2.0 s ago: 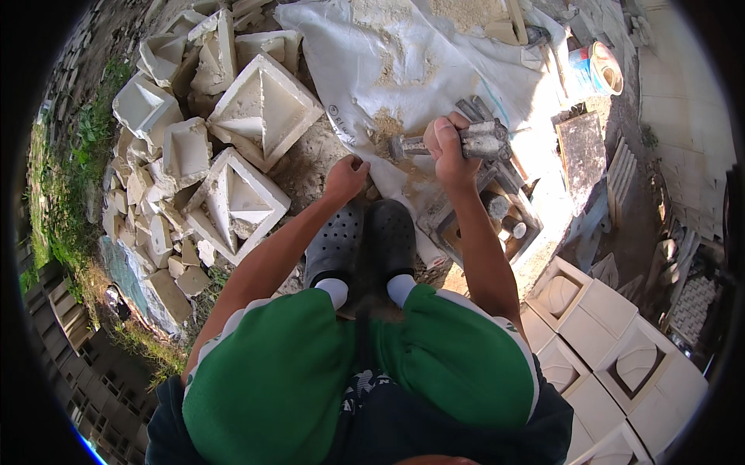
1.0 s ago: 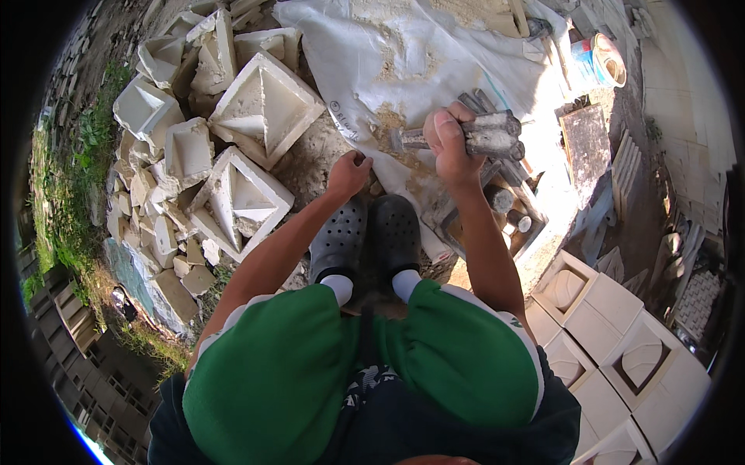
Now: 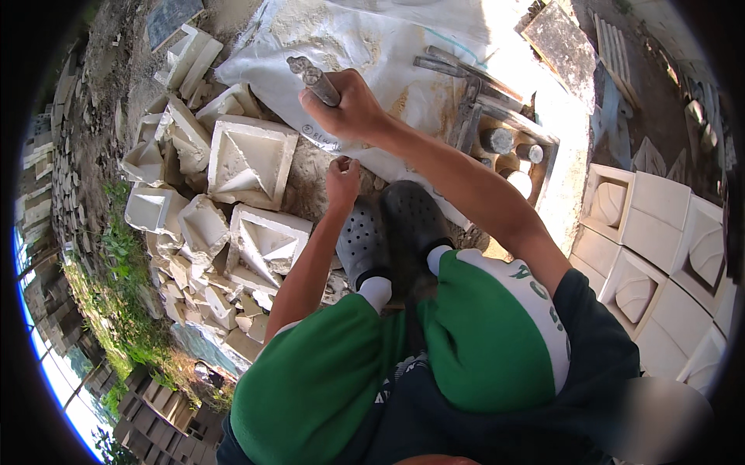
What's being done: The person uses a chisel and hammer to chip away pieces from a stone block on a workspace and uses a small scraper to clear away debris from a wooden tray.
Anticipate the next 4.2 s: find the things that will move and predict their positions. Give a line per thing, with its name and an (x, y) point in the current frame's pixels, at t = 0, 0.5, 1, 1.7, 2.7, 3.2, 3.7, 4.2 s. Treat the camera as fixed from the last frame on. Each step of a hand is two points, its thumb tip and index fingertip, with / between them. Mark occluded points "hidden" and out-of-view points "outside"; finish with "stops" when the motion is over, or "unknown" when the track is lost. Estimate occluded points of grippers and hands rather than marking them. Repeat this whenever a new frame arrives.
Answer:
heavy metal pounding tool: (318, 83) (324, 76) (396, 101) (411, 92) (408, 82) (421, 80) (401, 76) (410, 70)
right hand: (303, 96)/(326, 112) (309, 87)/(328, 100) (360, 102)/(374, 121) (376, 94)/(383, 106) (375, 86)/(387, 101) (391, 70)/(401, 82) (377, 68)/(388, 80) (386, 58)/(406, 72)

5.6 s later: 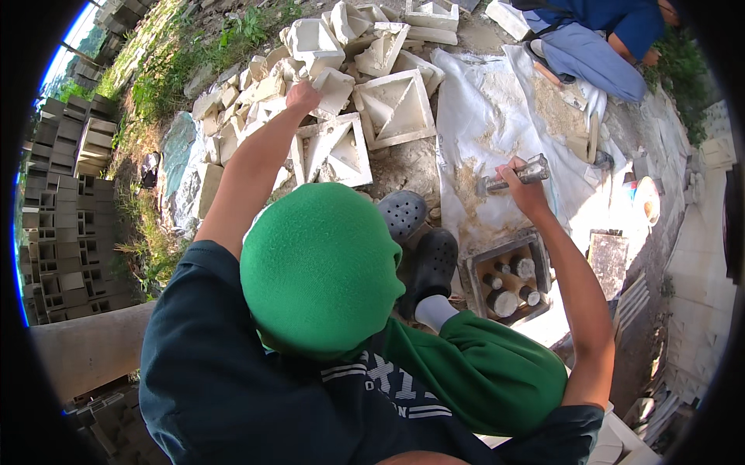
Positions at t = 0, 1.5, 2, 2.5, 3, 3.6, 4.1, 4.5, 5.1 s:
heavy metal pounding tool: (514, 177) (540, 190) (541, 192) (553, 176) (535, 163) (584, 150) (541, 169) (530, 174) (518, 193)
broken cream stone block piece: (331, 91) (452, 182) (456, 189) (464, 182) (459, 181) (460, 182) (458, 182) (458, 179) (465, 186)
left hand: (319, 93)/(310, 89) (449, 176)/(444, 172) (435, 204)/(460, 170) (447, 197)/(464, 163) (441, 196)/(459, 165) (441, 195)/(457, 159) (441, 195)/(458, 163) (437, 191)/(452, 157) (455, 205)/(475, 172)
right hand: (501, 170)/(505, 178) (550, 175)/(547, 189) (563, 179)/(555, 188) (576, 159)/(570, 182) (543, 146)/(536, 161) (612, 125)/(602, 151) (547, 150)/(544, 166) (539, 160)/(532, 173) (530, 176)/(523, 189)

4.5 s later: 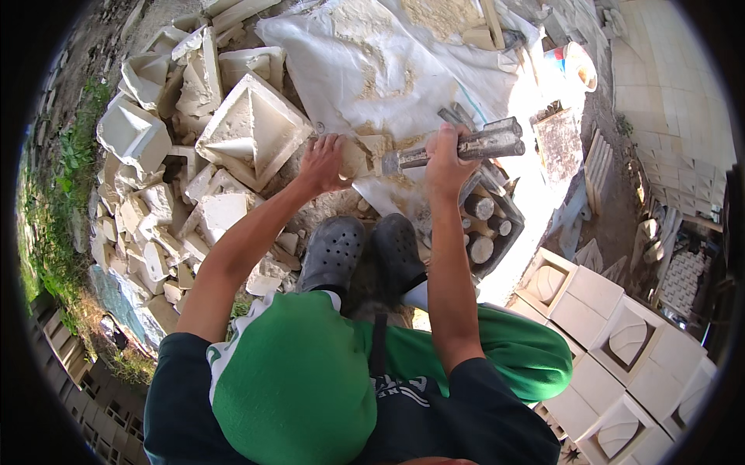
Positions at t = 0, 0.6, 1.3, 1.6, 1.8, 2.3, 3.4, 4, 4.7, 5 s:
heavy metal pounding tool: (452, 149) (446, 174) (455, 168) (500, 182) (454, 180) (448, 179) (453, 185) (464, 200) (459, 184) (479, 197)
broken cream stone block piece: (362, 157) (374, 157) (374, 159) (380, 159) (378, 159) hidden hidden hidden hidden hidden
left hand: (348, 180)/(342, 136) (375, 181)/(375, 135) (370, 177)/(377, 137) (371, 173)/(373, 138) (371, 176)/(372, 138) (370, 176)/(379, 141) (375, 170)/(379, 162) (389, 165)/(404, 154) (373, 163)/(383, 141) (376, 147)/(377, 132)
right hand: (456, 123)/(455, 146) (451, 144)/(451, 167) (468, 144)/(463, 165) (499, 151)/(496, 177) (450, 156)/(449, 172) (450, 155)/(447, 173) (451, 163)/(449, 183) (474, 183)/(467, 197) (462, 166)/(461, 186) (482, 171)/(474, 187)

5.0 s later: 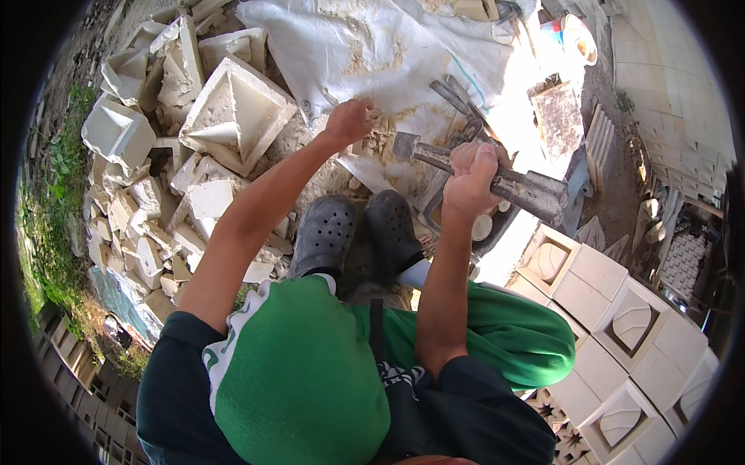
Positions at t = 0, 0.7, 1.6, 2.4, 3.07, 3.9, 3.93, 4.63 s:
heavy metal pounding tool: (480, 173) (459, 126) (501, 126) (449, 123) (493, 151) (461, 122) (460, 116) (503, 142)
left hand: (370, 122)/(371, 107) (367, 138)/(369, 119) (354, 117)/(357, 108) (364, 125)/(367, 113) (368, 124)/(380, 114) (364, 132)/(365, 123) (362, 131)/(363, 122) (362, 132)/(369, 121)
right hand: (483, 145)/(474, 162) (455, 98)/(452, 118) (500, 89)/(499, 117) (444, 95)/(447, 119) (502, 122)/(502, 146) (460, 93)/(460, 114) (462, 94)/(462, 115) (504, 107)/(504, 138)

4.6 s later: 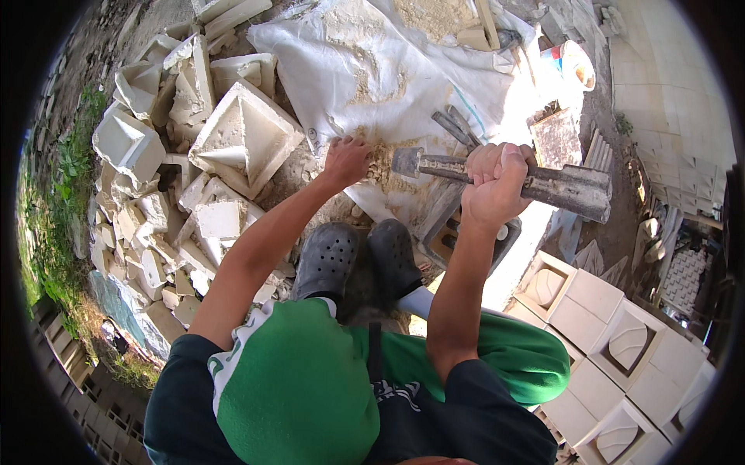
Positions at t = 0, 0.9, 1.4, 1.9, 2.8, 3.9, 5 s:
heavy metal pounding tool: (498, 178) (469, 175) (471, 208) (488, 192) (469, 155) (476, 154) (439, 166)
left hand: (365, 161)/(372, 150) (372, 157)/(371, 151) (368, 163)/(372, 149) (366, 166)/(374, 154) (354, 174)/(351, 142) (354, 174)/(358, 142) (368, 200)/(372, 189)
right hand: (500, 144)/(499, 174) (477, 151)/(473, 170) (474, 184)/(469, 199) (491, 166)/(486, 192) (453, 126)/(457, 151) (448, 123)/(456, 151) (426, 143)/(429, 164)

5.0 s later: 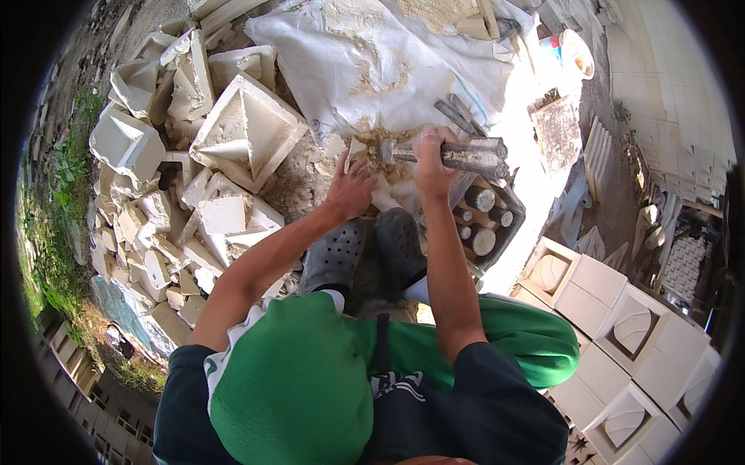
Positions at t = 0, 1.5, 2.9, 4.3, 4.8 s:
heavy metal pounding tool: (443, 153) (437, 149) (446, 152) (439, 132) (434, 133)
left hand: (370, 191)/(373, 180) (358, 178)/(355, 137) (364, 181)/(358, 138) (362, 180)/(361, 139) unknown
right hand: (430, 131)/(433, 151) (420, 128)/(429, 149) (434, 129)/(436, 149) (428, 111)/(431, 131) (426, 113)/(427, 132)

